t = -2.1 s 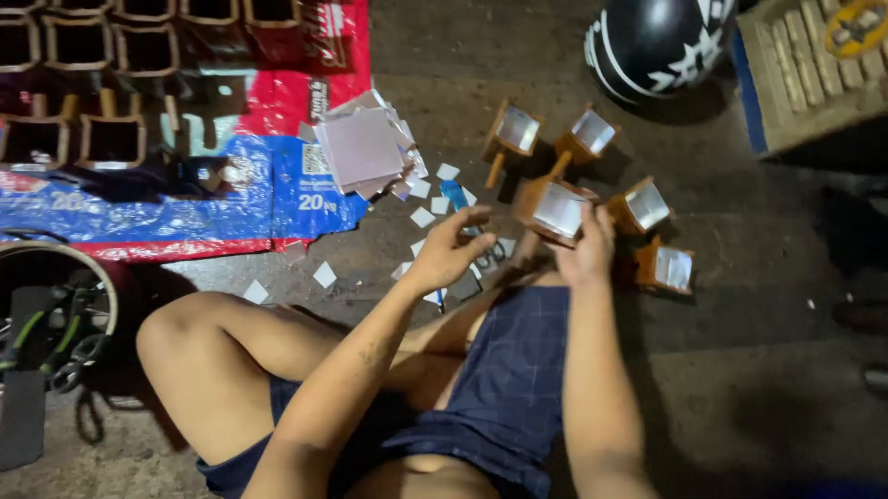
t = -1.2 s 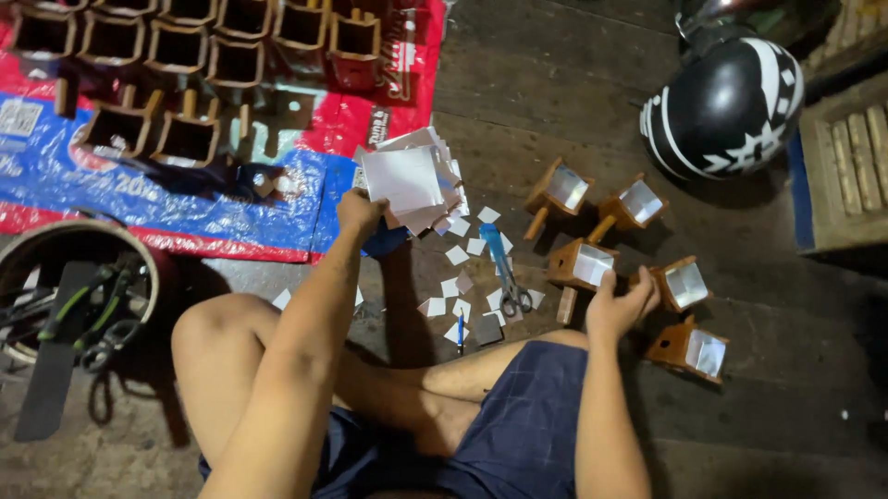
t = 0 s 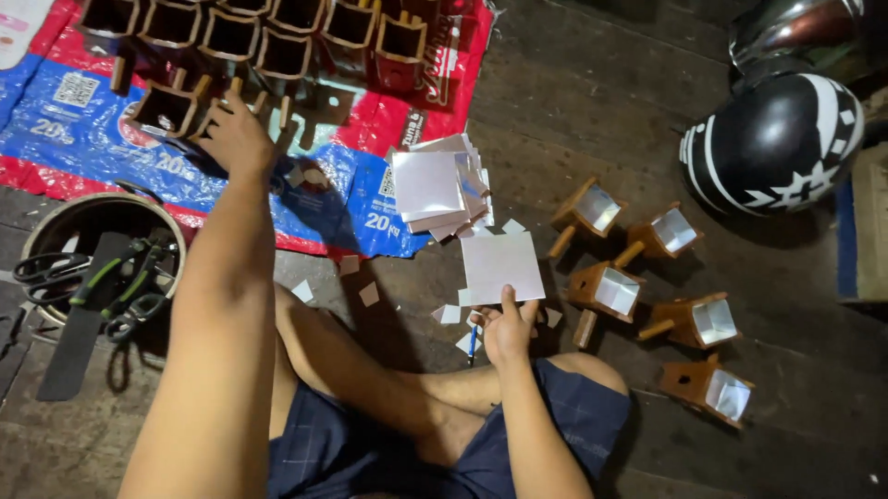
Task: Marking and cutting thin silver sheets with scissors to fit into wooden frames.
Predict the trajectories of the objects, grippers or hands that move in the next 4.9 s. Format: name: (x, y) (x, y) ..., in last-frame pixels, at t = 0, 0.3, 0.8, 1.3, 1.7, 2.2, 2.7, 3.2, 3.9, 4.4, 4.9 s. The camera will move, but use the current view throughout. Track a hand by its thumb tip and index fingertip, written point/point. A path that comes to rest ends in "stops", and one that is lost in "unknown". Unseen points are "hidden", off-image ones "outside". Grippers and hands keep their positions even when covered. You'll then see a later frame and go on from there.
square silver sheet: (501, 268) (511, 274) (526, 290) (470, 298) (432, 294) (430, 324) (424, 326) (423, 332) (432, 323) stops
empty wooden frame with peg: (222, 136) (281, 147) (431, 289) (428, 276) stops
blue pen: (473, 341) (473, 341) (473, 341) hidden hidden hidden (474, 301) (487, 314) stops
left hand: (252, 121)/(230, 98) (302, 155)/(301, 147) (420, 318)/(415, 320) (441, 295)/(424, 254) (401, 277)/(380, 239) (409, 291)/(405, 272) (406, 283)/(404, 273) (414, 290)/(414, 287) (416, 299)/(414, 286) stops
right hand: (509, 291)/(517, 284) (511, 289)/(536, 281) (520, 302)/(566, 295) (461, 318)/(490, 299) (475, 321)/(488, 309) (491, 319)/(488, 297) (447, 296)/(462, 278) (461, 308)/(475, 296) (464, 302)/(476, 289) (464, 306)/(471, 296) (464, 307)/(471, 297)

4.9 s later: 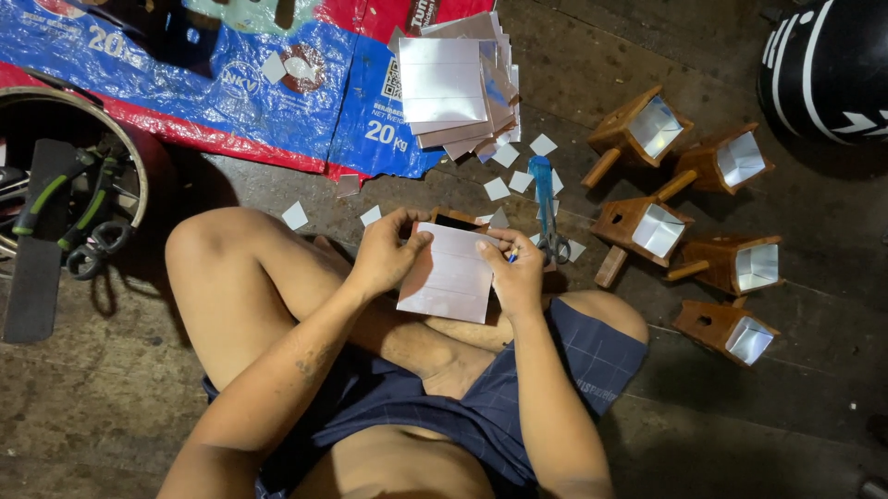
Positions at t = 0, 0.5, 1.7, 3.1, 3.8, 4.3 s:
blue pen: (511, 256) (512, 257) (538, 254) (521, 252) (533, 249) (467, 257)
right hand: (479, 246)/(487, 234) (479, 246)/(489, 238) (531, 250)/(541, 245) (502, 249)/(511, 228) (511, 244)/(490, 227) (443, 243)/(454, 246)

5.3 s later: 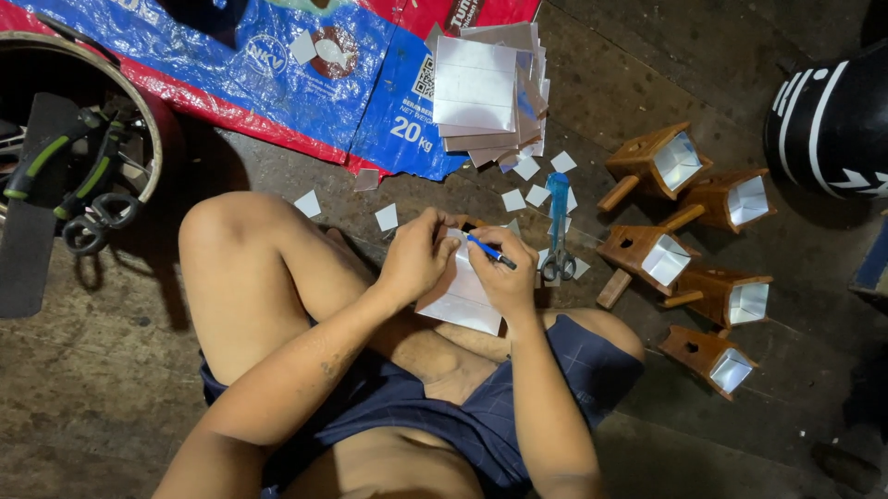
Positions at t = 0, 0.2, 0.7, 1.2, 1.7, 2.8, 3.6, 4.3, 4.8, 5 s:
blue pen: (490, 251) (489, 250) (489, 252) (493, 251) (531, 272) (534, 270) (532, 268) (514, 263) stops
right hand: (470, 240)/(479, 242) (469, 241)/(479, 243) (467, 242)/(478, 245) (472, 243)/(482, 245) (507, 258)/(520, 264) (510, 257)/(521, 261) (509, 257)/(519, 260) (491, 252)/(499, 254) stops

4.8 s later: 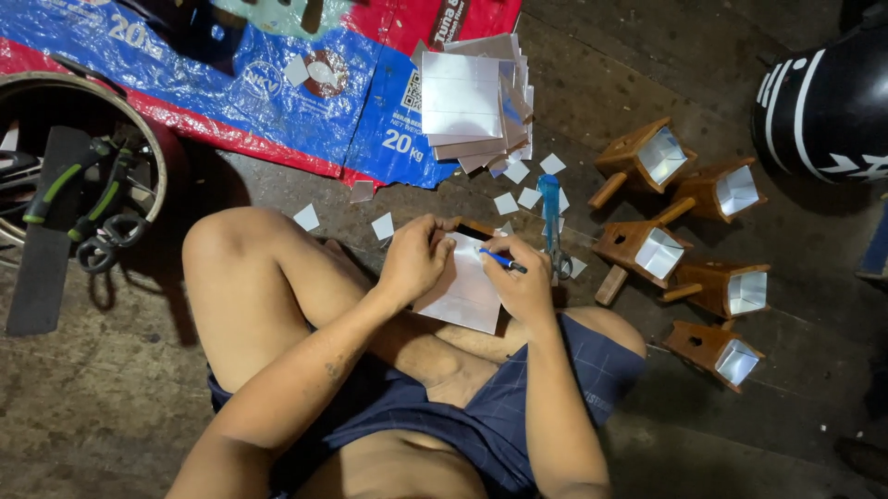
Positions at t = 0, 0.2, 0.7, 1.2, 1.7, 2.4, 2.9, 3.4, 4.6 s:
square silver sheet: (458, 284) (460, 286) (476, 276) (499, 274) (507, 282) (465, 288) stops
empty wooden frame with peg: (473, 229) (473, 229) (473, 229) (464, 233) (457, 237) (470, 231) stops
blue pen: (502, 261) (504, 260) (558, 322) (554, 340) (576, 324) (536, 283) (522, 271) (518, 266) (522, 263)
right hand: (481, 255)/(488, 254) (484, 257)/(490, 254) (548, 304)/(537, 297) (542, 309)/(540, 284) (552, 297)/(553, 284) (507, 276)/(507, 263) (498, 265)/(501, 248) stops

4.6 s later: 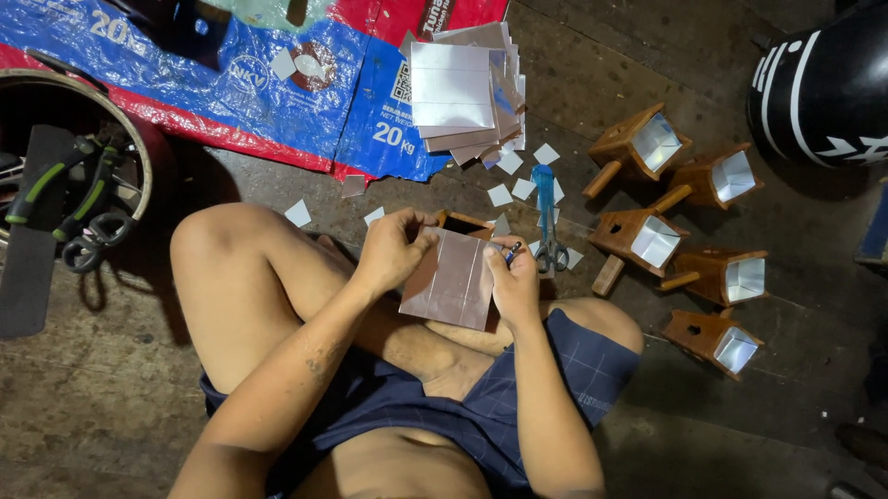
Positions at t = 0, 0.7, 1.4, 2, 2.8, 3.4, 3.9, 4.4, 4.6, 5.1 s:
blue pen: (512, 252) (513, 252) (513, 253) (511, 252) (478, 244) (469, 241) (470, 242) (473, 237) (499, 250) (514, 253)
right hand: (486, 252)/(488, 243) (489, 251)/(488, 243) (489, 253)/(488, 244) (490, 251)/(487, 243) (447, 237)/(462, 239) (447, 236)/(457, 236) (446, 237)/(455, 238) (448, 232)/(457, 234) (469, 241)/(482, 244) (490, 246)/(500, 248)

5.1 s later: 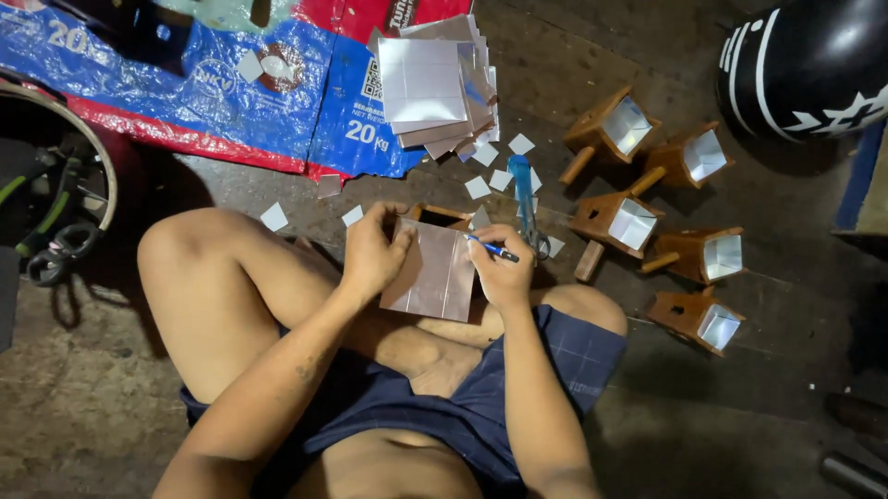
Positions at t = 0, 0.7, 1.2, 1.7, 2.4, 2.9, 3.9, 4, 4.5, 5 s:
square silver sheet: (430, 270) (431, 271) (432, 270) (432, 263) (472, 287) (466, 283) (442, 270) stops
empty wooden frame with peg: (443, 218) (443, 218) (443, 218) (443, 218) (431, 233) (444, 222) (453, 220) stops
blue pen: (493, 248) (493, 249) (494, 247) (547, 278) (544, 321) (534, 299) (504, 262) stops
left hand: (410, 236)/(405, 216) (411, 235)/(405, 216) (413, 235)/(407, 217) (410, 227)/(413, 215) (421, 239)/(426, 218) (421, 242)/(406, 243) (424, 232)/(415, 219) (419, 231)/(415, 217) (421, 231)/(422, 220) (421, 230)/(421, 221)
right hand: (468, 242)/(478, 244) (467, 242)/(477, 245) (470, 239)/(478, 241) (532, 258)/(530, 249) (519, 283)/(519, 273) (513, 266)/(507, 264) (470, 246)/(481, 231) stops

